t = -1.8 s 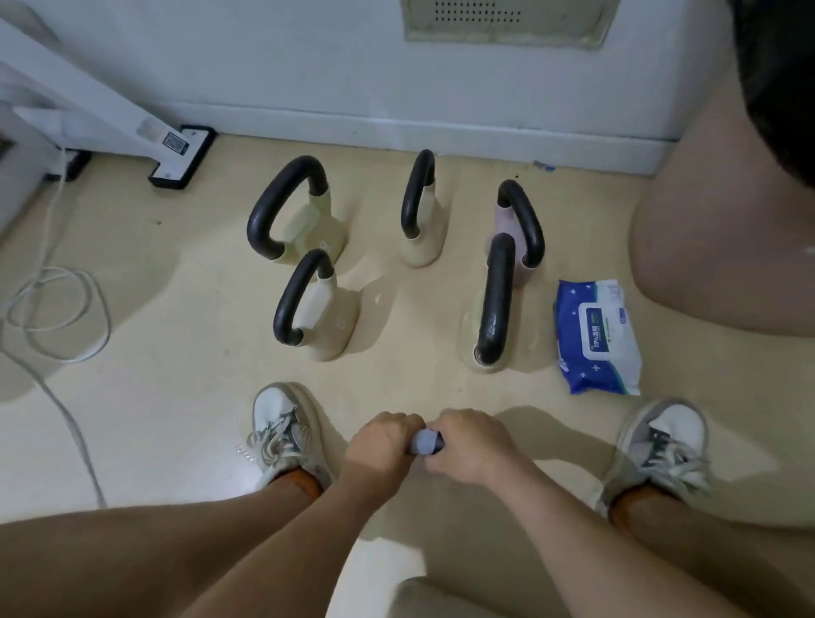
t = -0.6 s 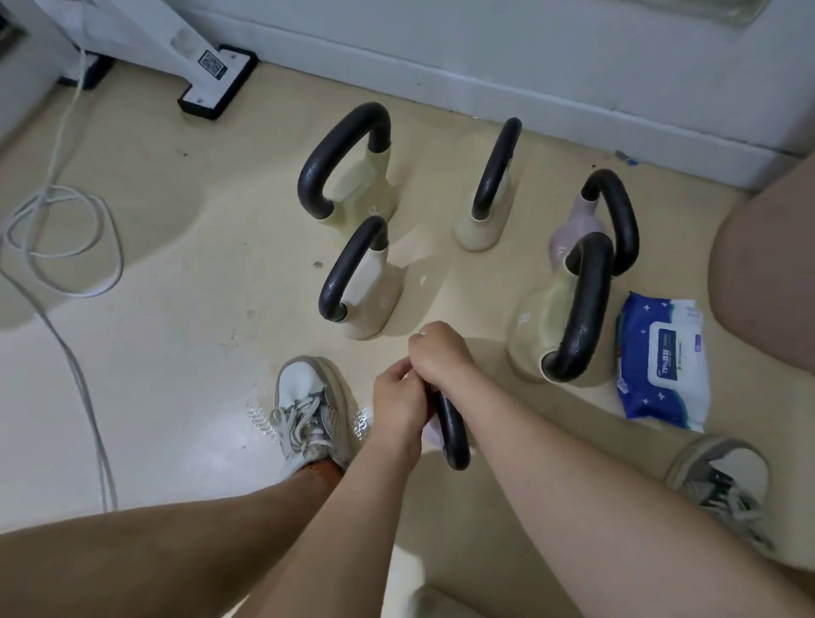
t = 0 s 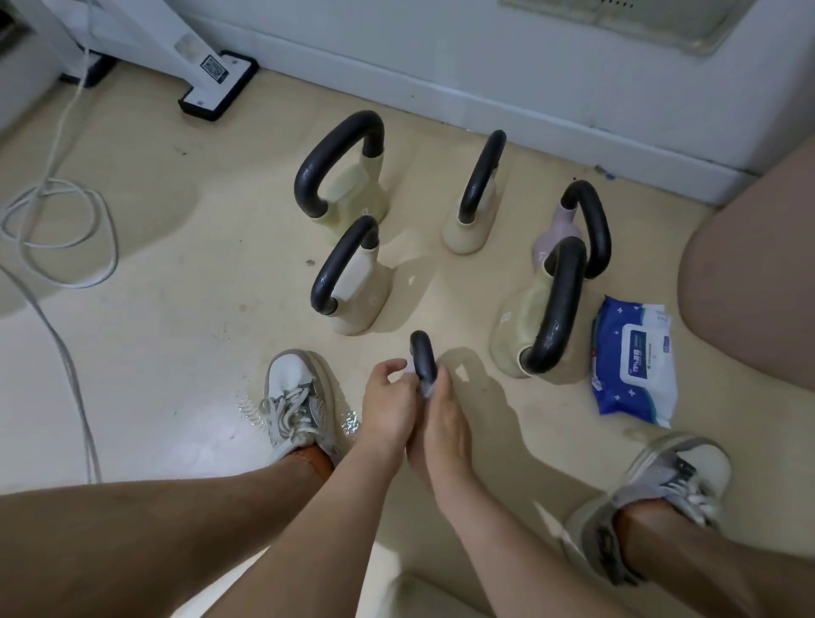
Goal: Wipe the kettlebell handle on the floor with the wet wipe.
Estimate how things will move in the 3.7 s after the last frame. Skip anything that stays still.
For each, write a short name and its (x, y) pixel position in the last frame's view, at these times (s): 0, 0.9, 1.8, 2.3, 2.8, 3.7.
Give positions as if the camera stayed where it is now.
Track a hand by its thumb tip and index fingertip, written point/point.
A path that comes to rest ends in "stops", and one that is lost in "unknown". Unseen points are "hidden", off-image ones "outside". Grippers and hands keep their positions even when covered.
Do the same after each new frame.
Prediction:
white wet wipe: (428, 387) hidden (427, 425) (489, 356) (779, 472) (576, 370)
purple kettlebell with black handle: (424, 380) (423, 426) (427, 391) stops
left hand: (415, 384)/(418, 371) (406, 334)/(400, 326) (434, 433)/(440, 452) (439, 374)/(445, 365) outside/(681, 546) (530, 322)/(532, 332)
right hand: (413, 382)/(424, 369) (412, 329)/(396, 338) (427, 420)/(422, 409) (513, 328)/(494, 332) outside/(810, 236) (658, 348)/(665, 366)

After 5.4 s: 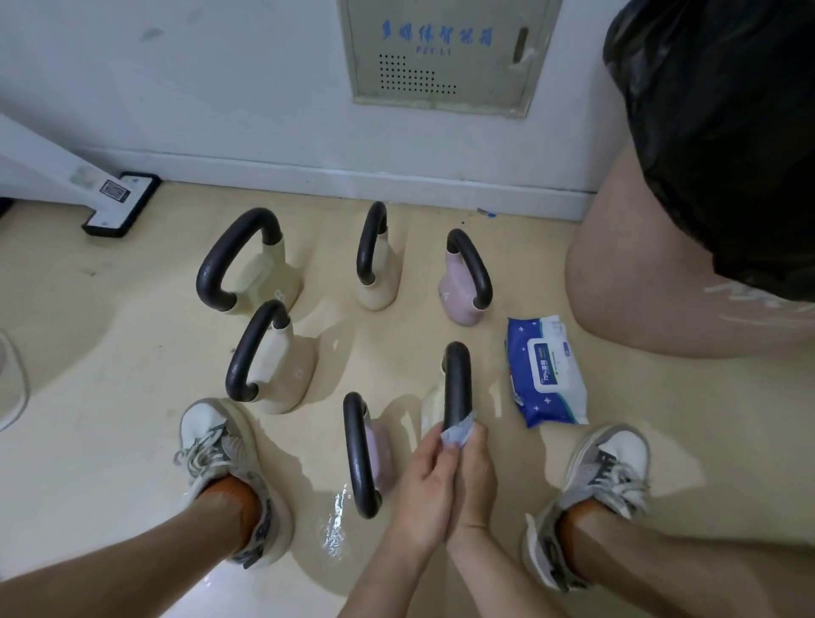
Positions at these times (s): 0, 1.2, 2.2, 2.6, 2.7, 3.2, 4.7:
white wet wipe: (457, 432) (458, 362) (468, 398) (450, 432) (454, 435) (446, 409) (453, 403)
large pale green kettlebell with black handle: (448, 401) (449, 423) (447, 397) (471, 398) (468, 406) (468, 406) (450, 420)
left hand: (453, 437)/(455, 419) (442, 334)/(447, 350) (468, 458)/(456, 394) (408, 404)/(434, 383) (410, 410)/(426, 391) (374, 397)/(375, 376) (430, 370)/(427, 399)
right hand: (437, 436)/(443, 424) (445, 342)/(437, 350) (444, 384)/(452, 383) (452, 409)/(462, 429) (463, 424)/(483, 438) (508, 385)/(517, 369) (450, 414)/(469, 400)

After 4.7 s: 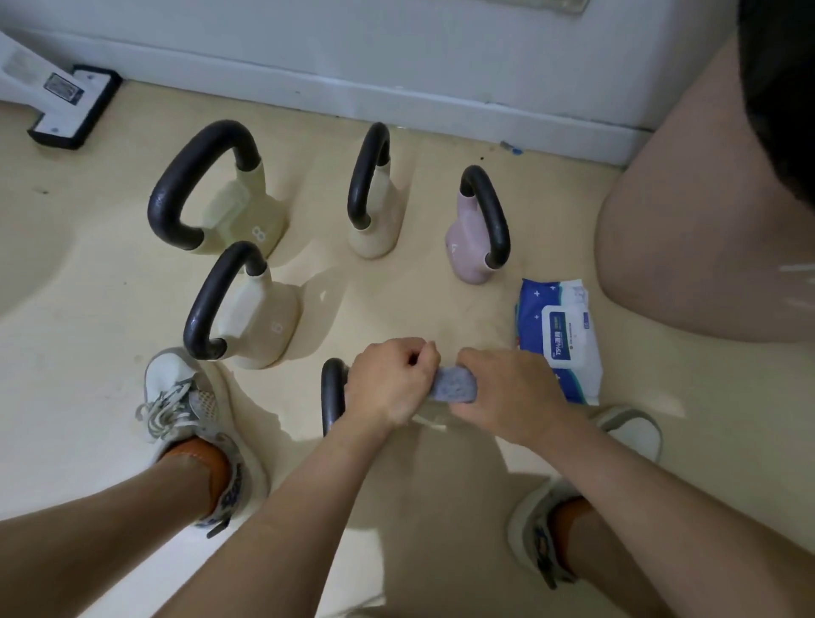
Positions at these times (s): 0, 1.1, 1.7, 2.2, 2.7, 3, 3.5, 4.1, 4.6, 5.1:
white wet wipe: (451, 385) (493, 384) (526, 381) (510, 377) (406, 397) (397, 396) (371, 419) (400, 404) (421, 395) (443, 390)
purple kettlebell with black handle: (335, 392) (335, 392) (335, 392) (335, 392) (353, 431) (335, 427) (289, 408) stops
large pale green kettlebell with black handle: (446, 405) (477, 395) (448, 398) (458, 398) (440, 415) (428, 409) (439, 390) (436, 414) (453, 400) (434, 395)
left hand: (428, 344)/(420, 378) (452, 354)/(429, 382) (513, 353)/(499, 359) (504, 371)/(467, 385) (338, 379)/(334, 386) (314, 376)/(335, 400) (343, 361)/(363, 356) (406, 423)/(394, 394) (407, 410)/(399, 401) (463, 432)/(452, 435)
right hand: (447, 396)/(471, 383) (488, 387)/(498, 371) unknown

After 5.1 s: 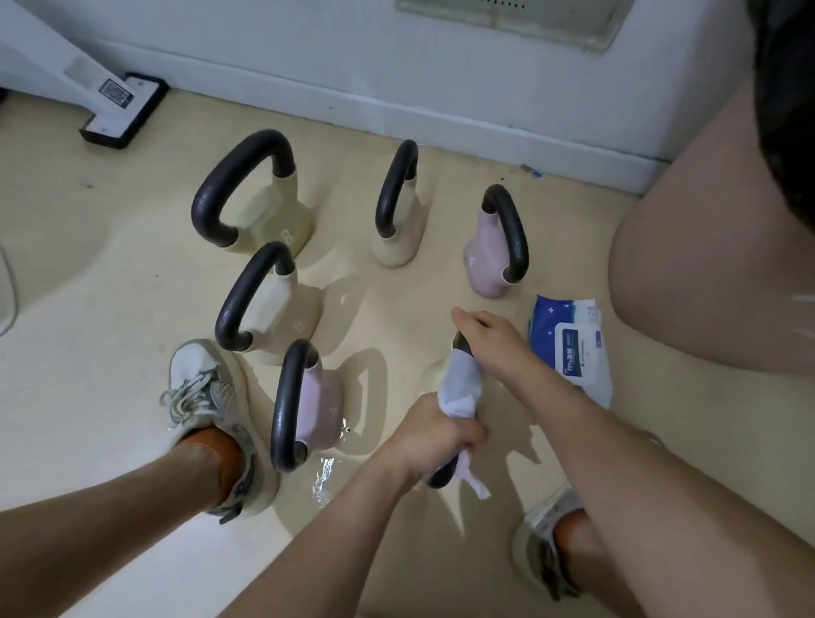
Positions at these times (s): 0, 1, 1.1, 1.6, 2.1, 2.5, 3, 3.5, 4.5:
white wet wipe: (460, 392) (494, 352) (498, 345) (450, 316) (476, 361) (470, 354) (461, 344) (453, 334) (270, 467)
large pale green kettlebell with black handle: (450, 398) (444, 428) (432, 430) (421, 436) (425, 415) (437, 447) (428, 420) (426, 446) (441, 406)
left hand: (476, 435)/(467, 436) (497, 360)/(477, 319) (488, 341)/(477, 326) (499, 344)/(479, 338) (487, 346)/(481, 352) (484, 373)/(481, 348) (473, 315)/(479, 336) (452, 372)/(456, 358) (275, 430)/(266, 419)
right hand: (453, 309)/(455, 337) (495, 372)/(470, 371) (502, 354)/(479, 353) (500, 354)/(494, 337) (499, 328)/(479, 330) (459, 326)/(446, 328) (469, 314)/(446, 320) (458, 337)/(474, 309) (421, 377)/(433, 391)

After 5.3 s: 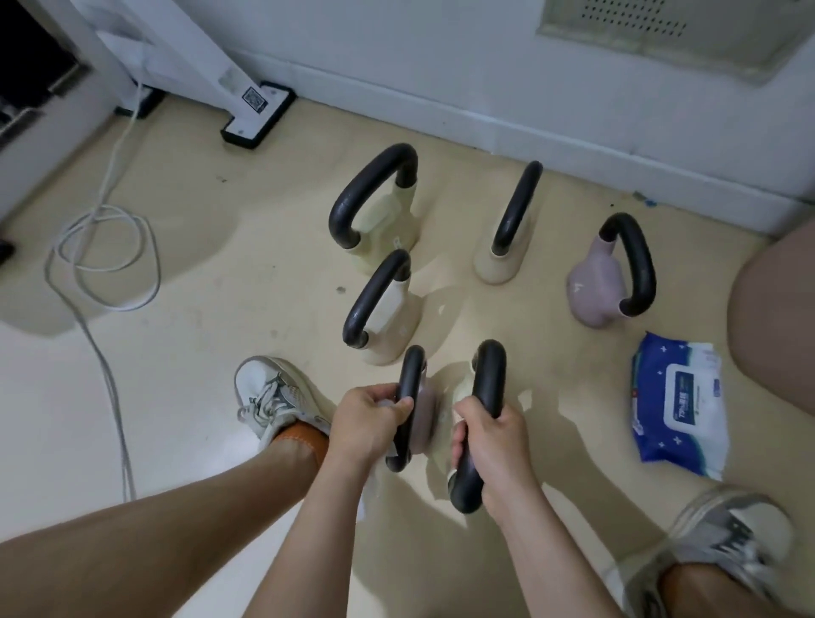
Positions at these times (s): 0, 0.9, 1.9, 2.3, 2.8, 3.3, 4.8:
white wet wipe: (367, 491) (308, 251) (366, 308) (370, 297) (372, 304) (354, 314) (292, 339)
large pale green kettlebell with black handle: (469, 427) (470, 396) stops
cream kettlebell with black handle: (383, 313) (383, 313) (383, 313) (394, 294) (400, 303) (391, 306) (316, 349)
left hand: (412, 399)/(421, 393) (238, 279)/(234, 235) (312, 294)/(296, 278) (381, 300)/(372, 295) (373, 311)/(367, 305) (360, 335)/(350, 304) (265, 335)/(283, 330)
right hand: (457, 412)/(460, 424) (457, 197)/(446, 191) (415, 282)/(424, 280) (384, 309)/(359, 283) (397, 297)/(385, 266) (335, 323)/(338, 318) (309, 331)/(299, 318)

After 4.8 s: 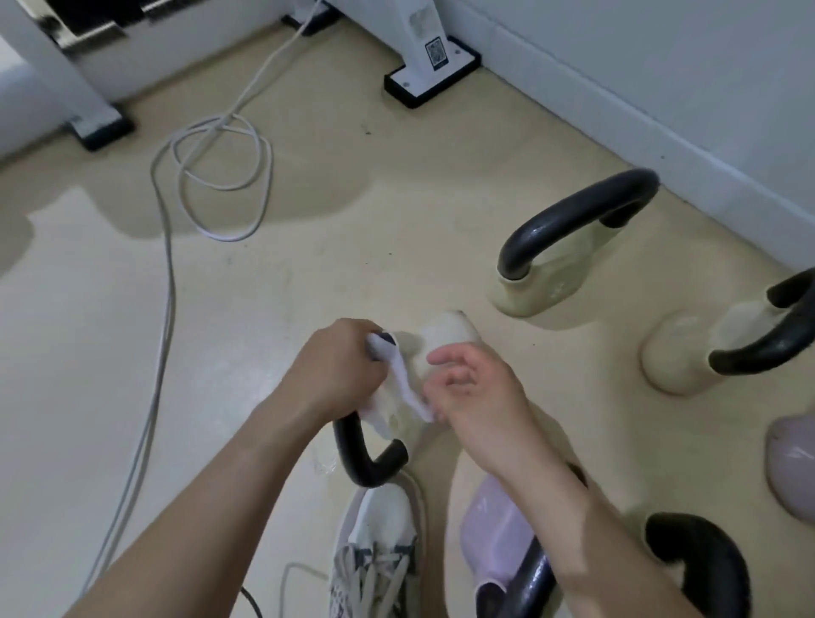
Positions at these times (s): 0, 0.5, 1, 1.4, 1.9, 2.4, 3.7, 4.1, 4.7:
white wet wipe: (400, 376) (476, 364) (559, 351) (562, 357) (566, 365) (474, 430) (512, 375) (588, 407) (504, 377)
cream kettlebell with black handle: (414, 389) (403, 387) (510, 409) (542, 411) (558, 405) (555, 407) (500, 403) (517, 391) (515, 416)
left hand: (369, 357)/(393, 358) (344, 360)/(379, 332) (532, 351)/(523, 342) (500, 427)/(484, 428) (542, 418)/(558, 375) (485, 447)/(493, 431) (507, 323)/(532, 323) (466, 341)/(490, 306) (477, 405)/(465, 385)
right hand: (431, 381)/(426, 359) (412, 397)/(419, 382) (536, 386)/(526, 345) (515, 430)/(484, 386) (559, 366)/(559, 380) (504, 422)/(503, 420) (506, 359)/(503, 344) (485, 345)/(471, 323) (512, 417)/(514, 344)

